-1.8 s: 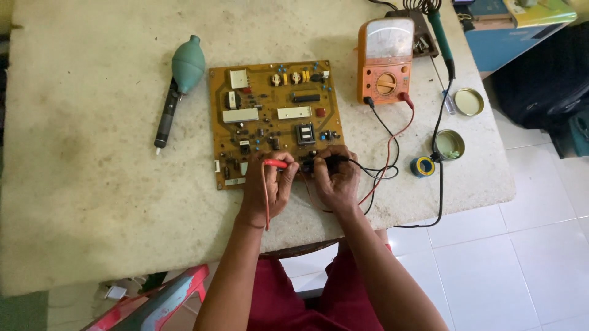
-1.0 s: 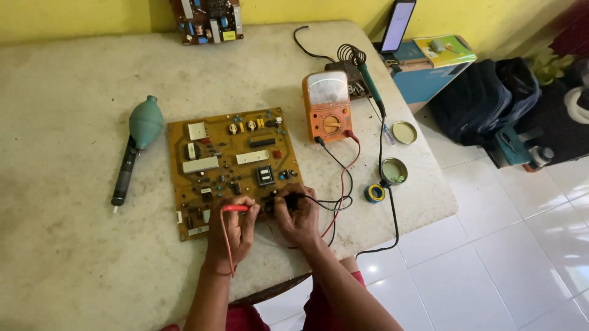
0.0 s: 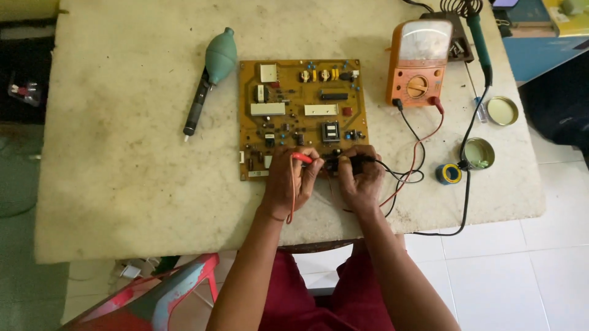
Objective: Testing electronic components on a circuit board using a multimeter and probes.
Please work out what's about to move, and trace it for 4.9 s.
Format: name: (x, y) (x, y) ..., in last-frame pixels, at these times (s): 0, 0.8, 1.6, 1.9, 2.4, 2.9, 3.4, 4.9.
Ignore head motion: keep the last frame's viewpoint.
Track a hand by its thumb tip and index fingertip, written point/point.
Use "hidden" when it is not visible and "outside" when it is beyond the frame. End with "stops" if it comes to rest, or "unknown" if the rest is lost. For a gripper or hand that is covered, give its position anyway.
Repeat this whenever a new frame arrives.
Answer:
yellow-brown circuit board: (304, 120) (304, 120) (304, 120) (304, 120) (316, 129) (310, 140) (265, 146) (283, 131)
red multimeter probe: (305, 159) (259, 177) (217, 154) (200, 152) (224, 162) (237, 193) (263, 224) (271, 150)
black multimeter probe: (356, 160) (353, 161) (366, 153) (378, 147) (419, 133) (419, 120) (369, 175) (350, 140)
left hand: (323, 159)/(319, 158) (274, 167)/(271, 165) (231, 143)/(230, 142) (210, 141)/(213, 142) (246, 146)/(241, 152) (275, 175)/(249, 184) (280, 206)/(271, 220) (294, 135)/(293, 131)
right hand: (340, 157)/(343, 156) (341, 161)/(345, 158) (357, 150)/(365, 151) (371, 142)/(379, 144) (419, 125)/(422, 129) (418, 114)/(421, 118) (359, 170)/(346, 162) (344, 137)/(346, 136)

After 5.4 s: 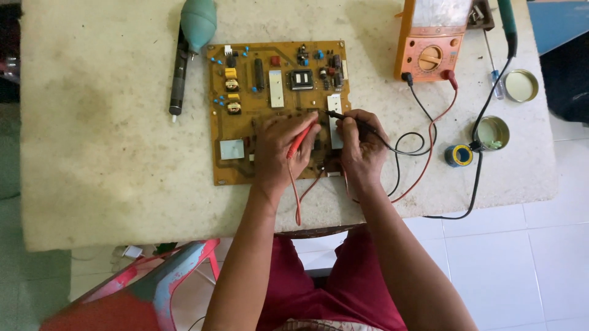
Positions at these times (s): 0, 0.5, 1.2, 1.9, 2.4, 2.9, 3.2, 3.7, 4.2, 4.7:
red multimeter probe: (300, 140) (307, 153) (307, 155) (306, 153) (298, 136) (304, 137) (306, 137) (307, 138) (304, 139) (309, 143)
black multimeter probe: (354, 120) (352, 121) (354, 121) (353, 122) (358, 129) stops
left hand: (319, 128)/(319, 117) (319, 133)/(321, 124) (321, 135)/(323, 124) (320, 134)/(322, 120) (320, 137)/(319, 137) (323, 137)/(321, 138) (324, 137)/(322, 137) (324, 138)/(322, 138) (323, 139)/(321, 141) (326, 144)/(323, 141)
right hand: (347, 117)/(343, 114) (345, 117)/(341, 114) (348, 118)/(343, 115) (347, 118)/(342, 116) (355, 121)/(366, 117) (358, 126)/(370, 115) (340, 130)/(357, 115) (344, 128)/(349, 129) stops

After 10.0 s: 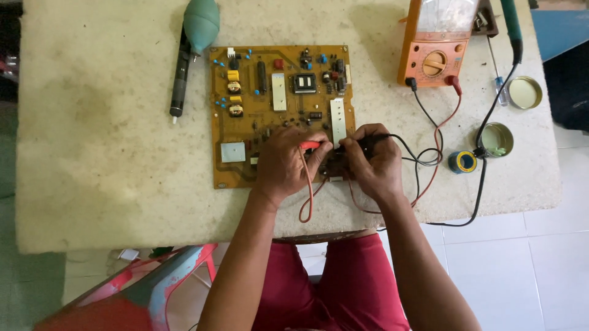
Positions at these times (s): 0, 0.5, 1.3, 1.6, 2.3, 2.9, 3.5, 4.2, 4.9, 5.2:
left hand: (329, 146)/(326, 141) (329, 145)/(327, 142) (328, 145)/(326, 141) (329, 144)/(327, 141) (329, 144)/(327, 141) (329, 148)/(326, 143) (330, 148)/(327, 145) (326, 151)/(319, 152) stops

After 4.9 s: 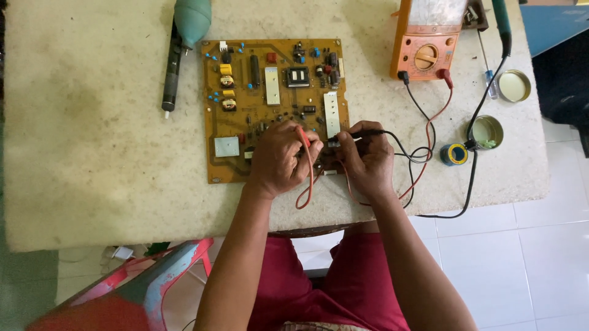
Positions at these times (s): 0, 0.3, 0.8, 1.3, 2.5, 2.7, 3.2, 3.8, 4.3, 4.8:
red multimeter probe: (304, 137) (303, 137) (304, 139) (305, 139) (289, 209) (288, 211) (288, 211) (283, 206) (289, 200) (286, 205)
left hand: (319, 144)/(314, 146) (317, 147)/(313, 149) (319, 146)/(317, 148) (320, 146)/(318, 147) (312, 192)/(311, 186) (312, 191)/(311, 183) (311, 191)/(310, 183) (304, 183)/(298, 172) (307, 178)/(301, 163) (302, 180)/(299, 169)

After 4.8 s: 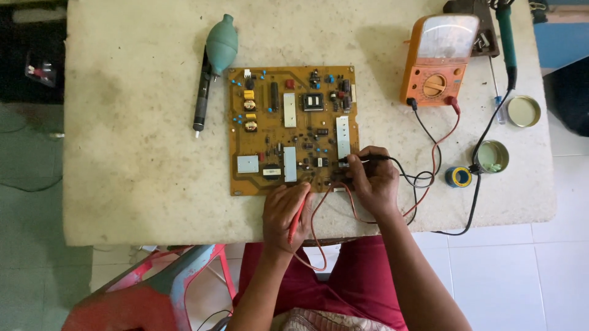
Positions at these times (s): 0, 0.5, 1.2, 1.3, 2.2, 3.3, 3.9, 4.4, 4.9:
black multimeter probe: (365, 158) (365, 157) (365, 157) (364, 157) (364, 157) (392, 193) (390, 196) stops
right hand: (351, 156)/(359, 157) (353, 155)/(361, 155) (349, 155)/(358, 156) (350, 154)/(359, 155) (351, 155)/(359, 155) (378, 188)/(389, 190) (372, 190)/(381, 192) stops

